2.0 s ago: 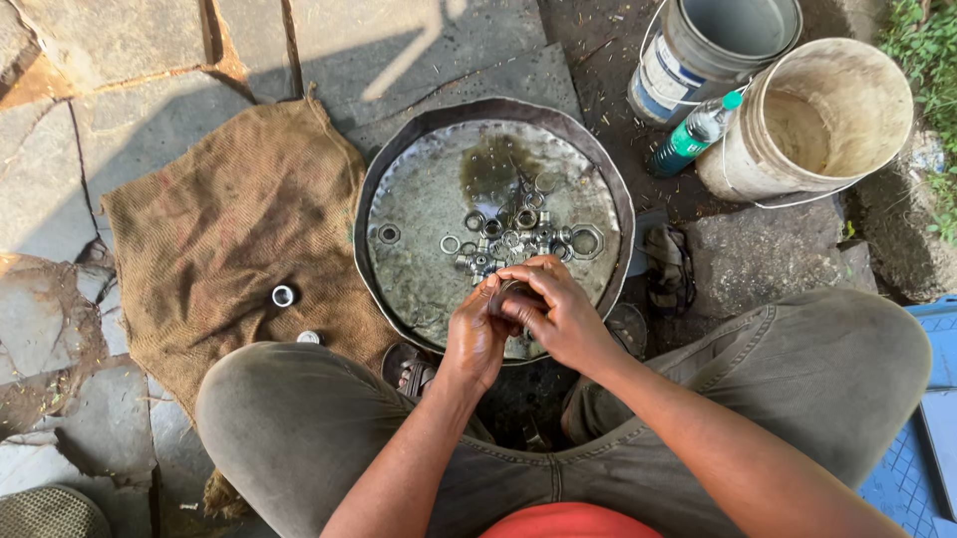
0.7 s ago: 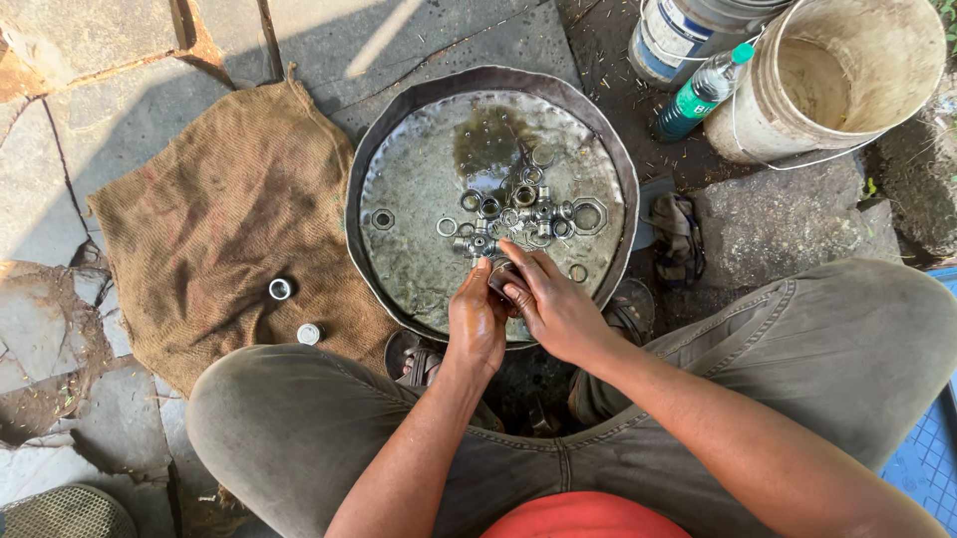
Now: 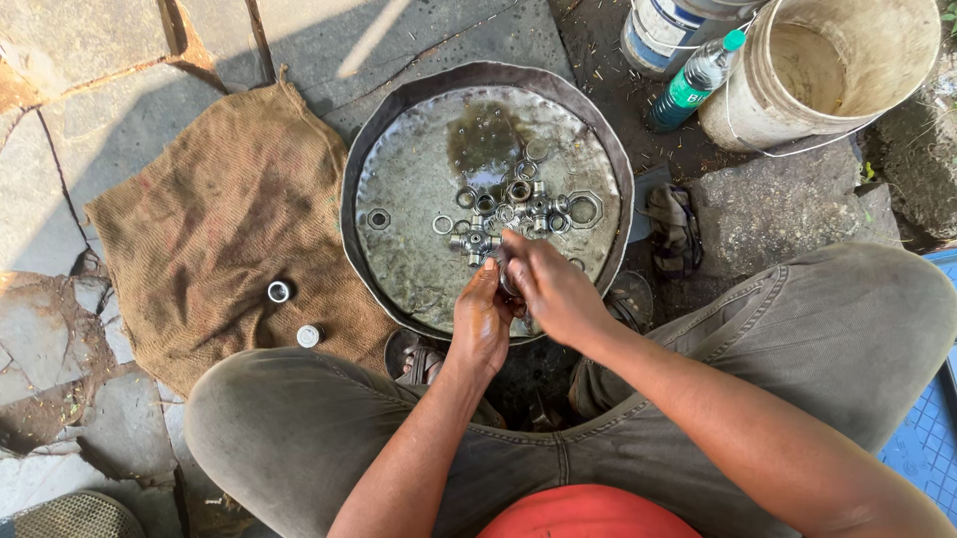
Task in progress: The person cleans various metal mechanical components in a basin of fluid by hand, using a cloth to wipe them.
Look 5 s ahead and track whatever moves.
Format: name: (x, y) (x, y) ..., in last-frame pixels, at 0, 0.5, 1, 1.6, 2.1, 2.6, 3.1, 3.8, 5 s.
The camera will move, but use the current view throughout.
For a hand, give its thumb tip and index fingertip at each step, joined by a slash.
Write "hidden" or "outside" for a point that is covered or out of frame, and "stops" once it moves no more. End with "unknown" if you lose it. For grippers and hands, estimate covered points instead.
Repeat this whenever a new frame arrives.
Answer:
folded brown sandpaper piece: (509, 264) (509, 252) hidden hidden hidden (504, 256) hidden hidden (527, 244)
left hand: (484, 267)/(510, 267) (484, 262)/(506, 267) (484, 263)/(507, 270) (479, 261)/(501, 268) (480, 262)/(500, 270) (485, 264)/(503, 275) (484, 262)/(505, 272) (484, 265)/(499, 268) (509, 272)/(514, 288)
right hand: (511, 267)/(505, 234) (516, 266)/(512, 252) (512, 268)/(509, 252) (509, 267)/(498, 255) (509, 271)/(505, 256) (507, 272)/(498, 245) (506, 274)/(496, 260) (502, 282)/(507, 237) (523, 252)/(511, 239)

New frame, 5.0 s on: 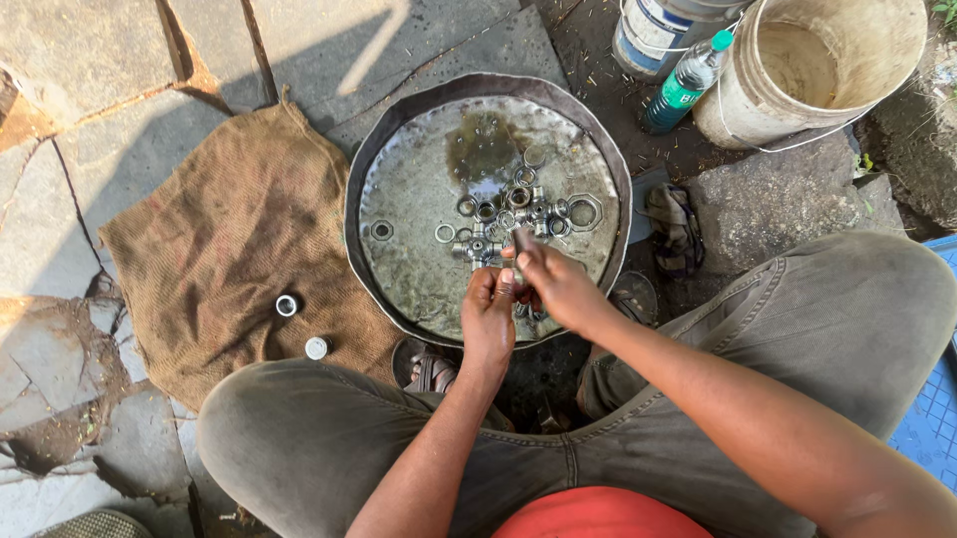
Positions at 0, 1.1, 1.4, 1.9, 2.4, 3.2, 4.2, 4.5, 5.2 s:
cylindrical metal bearing cup: (511, 278) (499, 260) (501, 259) (506, 272) (517, 268) (512, 269) stops
folded brown sandpaper piece: (522, 244) (534, 257) (526, 267) (517, 276) (530, 252) (524, 265) (529, 257) (528, 270) (518, 273)
left hand: (506, 272)/(511, 288) (492, 260)/(499, 273) (501, 261)/(505, 278) (503, 270)/(509, 285) (521, 277)/(515, 285) (511, 266)/(509, 291) (505, 264)/(517, 277) (514, 265)/(516, 282) (491, 255)/(516, 266)
right hand: (518, 252)/(506, 239) (528, 259)/(520, 246) (514, 273)/(516, 252) (521, 268)/(505, 242) (530, 244)/(506, 250) (524, 254)/(512, 256) (524, 252)/(509, 252) (531, 255)/(513, 251) (521, 259)/(505, 246)

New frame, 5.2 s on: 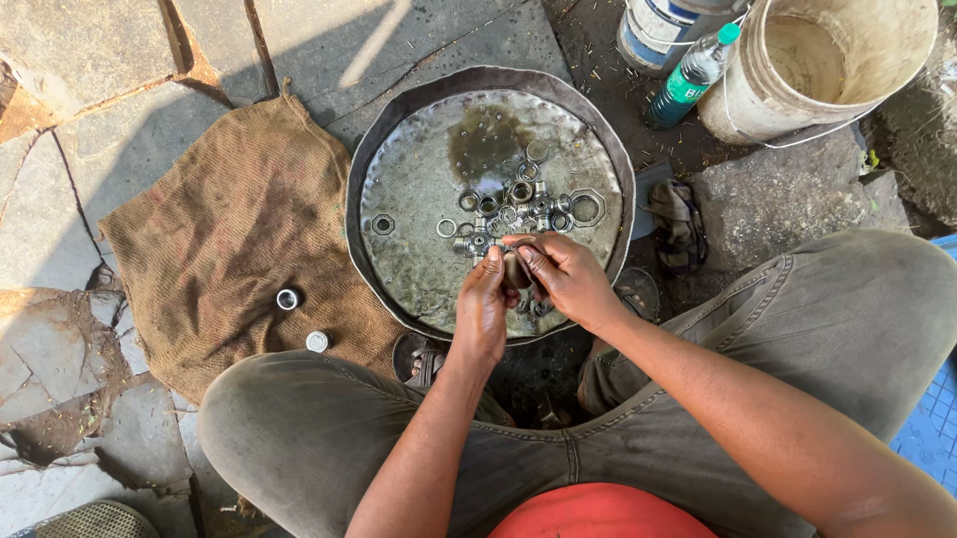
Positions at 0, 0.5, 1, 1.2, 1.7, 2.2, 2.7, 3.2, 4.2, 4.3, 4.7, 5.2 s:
cylindrical metal bearing cup: (508, 266) (510, 278) (505, 278) (507, 278) (514, 281) (514, 283) (514, 281) (514, 282) (434, 226) (431, 223) (425, 211) (429, 215)
folded brown sandpaper piece: (519, 269) (523, 278) hidden hidden hidden (524, 272) (530, 268) (528, 268) (559, 213) (561, 224) (559, 260) (559, 260)
small grey cloth rag: (534, 305) (534, 305) (534, 305) (534, 305) (534, 305) (534, 305) (534, 305) (534, 305) (534, 305) (534, 305) (519, 300) (498, 123)
left hand: (493, 251)/(517, 262) (488, 260)/(518, 269) (476, 259)/(503, 261) (482, 255)/(508, 262) (489, 261)/(514, 264) (491, 263)/(513, 262) (490, 264)/(515, 264) (488, 261)/(515, 264) (424, 201)/(432, 222) (422, 204)/(433, 218) (411, 189)/(425, 207) (425, 199)/(434, 214)
right hand: (523, 255)/(506, 242) (505, 284)/(510, 257) (502, 297)/(497, 257) (508, 281)/(502, 265) (511, 271)/(507, 263) (508, 274)/(506, 260) (508, 273)/(509, 255) (508, 276)/(504, 261) (557, 221)/(557, 213) (560, 232)/(557, 228) (518, 304)/(513, 297) (500, 137)/(498, 125)

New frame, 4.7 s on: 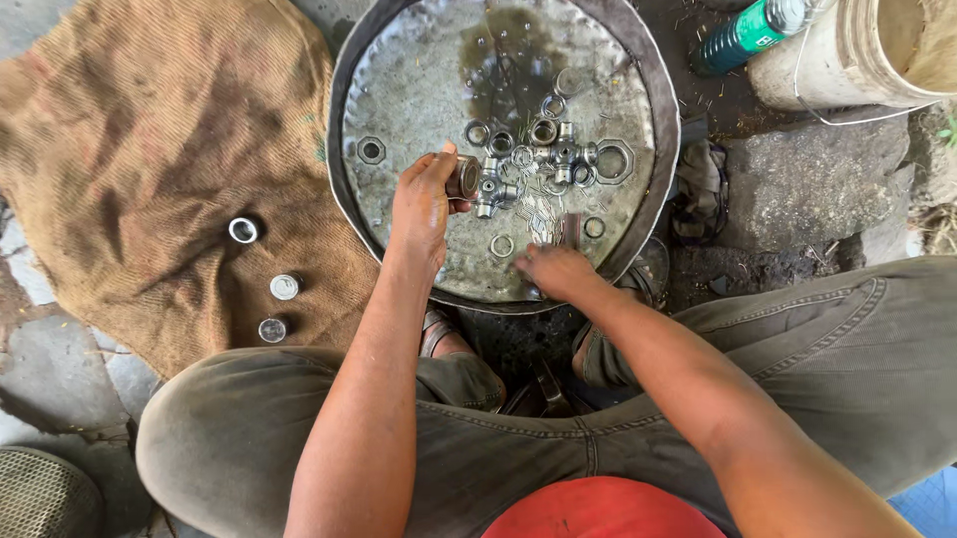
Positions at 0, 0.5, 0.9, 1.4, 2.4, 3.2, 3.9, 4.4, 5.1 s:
cylindrical metal bearing cup: (464, 176) (462, 178) (466, 187) (466, 183) (496, 175) (530, 208) (556, 192) (564, 197) (572, 190)
small grey cloth rag: (534, 272) (533, 49) (495, 56) (522, 30) (446, 215) (505, 235) (556, 234) (571, 219) (574, 231)
left hand: (449, 146)/(464, 171) (458, 157)/(467, 177) (442, 161)/(465, 180) (443, 157)/(465, 180) (474, 145)/(498, 154) (524, 173)/(547, 173) (545, 179)/(548, 183) (551, 193)/(551, 194) (560, 211)/(563, 193)
right hand: (531, 275)/(525, 266) (535, 76)/(534, 59) (496, 105)/(492, 76) (511, 95)/(510, 69) (481, 188)/(468, 162) (537, 210)/(530, 180) (562, 160)/(550, 164) (577, 155)/(557, 168) (577, 153)/(564, 162)

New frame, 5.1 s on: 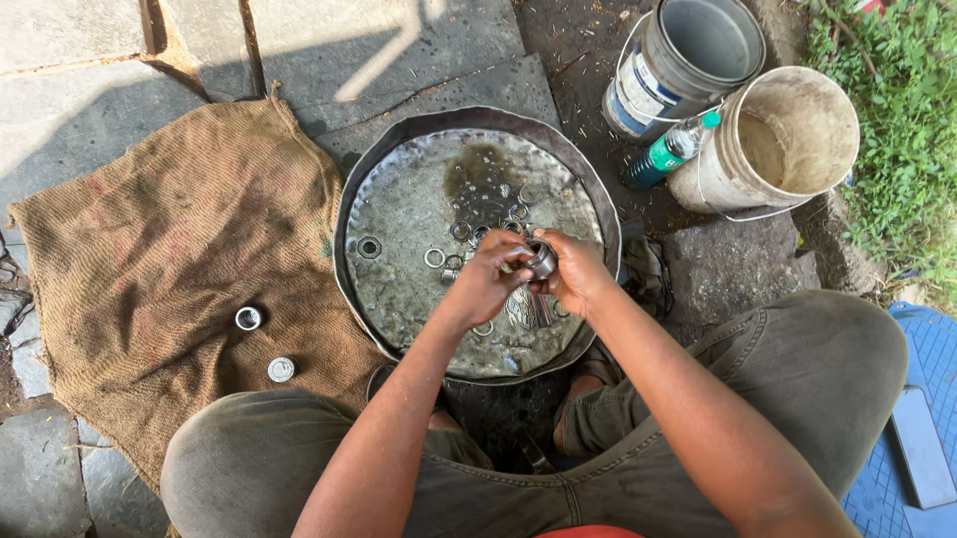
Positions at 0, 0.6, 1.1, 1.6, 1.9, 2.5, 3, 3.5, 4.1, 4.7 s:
cylindrical metal bearing cup: (538, 260) (492, 253) (492, 266) (492, 267) (506, 283) (512, 270) stops
small grey cloth rag: (544, 278) (521, 257) (504, 249) (511, 251) (512, 283) (524, 268) (525, 265) (524, 262) (516, 271) (528, 259)
left hand: (530, 276)/(531, 263) (467, 234)/(504, 241) (480, 232)/(500, 256) (483, 243)/(498, 251) (500, 257)/(513, 267) (502, 243)/(507, 244) (503, 253)/(501, 240) (507, 247)/(507, 236) (506, 232)/(523, 253) (498, 244)/(509, 251)
right hand: (540, 231)/(530, 239) (514, 256)/(516, 240) (512, 270)/(512, 237) (514, 270)/(511, 241) (518, 280)/(516, 264) (521, 268)/(521, 254) (521, 275)/(519, 256) (520, 275)/(515, 253) (526, 265)/(524, 255) (525, 264)/(524, 249)

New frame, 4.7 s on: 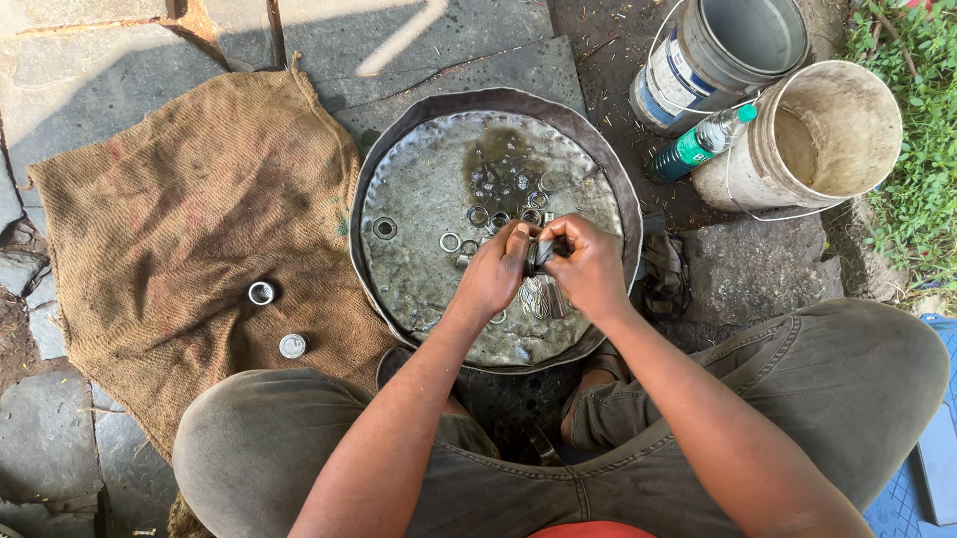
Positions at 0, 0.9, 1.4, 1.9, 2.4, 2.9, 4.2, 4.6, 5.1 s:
cylindrical metal bearing cup: (532, 256) (529, 266) (527, 267) (524, 269) (524, 273) (523, 268) (528, 264) (522, 257) (506, 245)
small grey cloth rag: (549, 248) (558, 241) (545, 254) (544, 259) (546, 269) (541, 271) (551, 260) (547, 268) (582, 241)
left hand: (518, 231)/(528, 237) (523, 239)/(534, 260) (518, 237)/(533, 260) (516, 242)/(531, 258) (521, 236)/(542, 242) (526, 228)/(529, 266) (529, 228)/(537, 226) (511, 231)/(541, 234) (499, 210)/(555, 224)
right hand: (545, 253)/(545, 237) (550, 256)/(544, 235) (542, 264)/(534, 240) (536, 271)/(540, 254) (537, 271)/(543, 257) (536, 265)/(542, 255) (542, 263)/(547, 248) (542, 254)/(545, 238) (590, 226)/(595, 207)

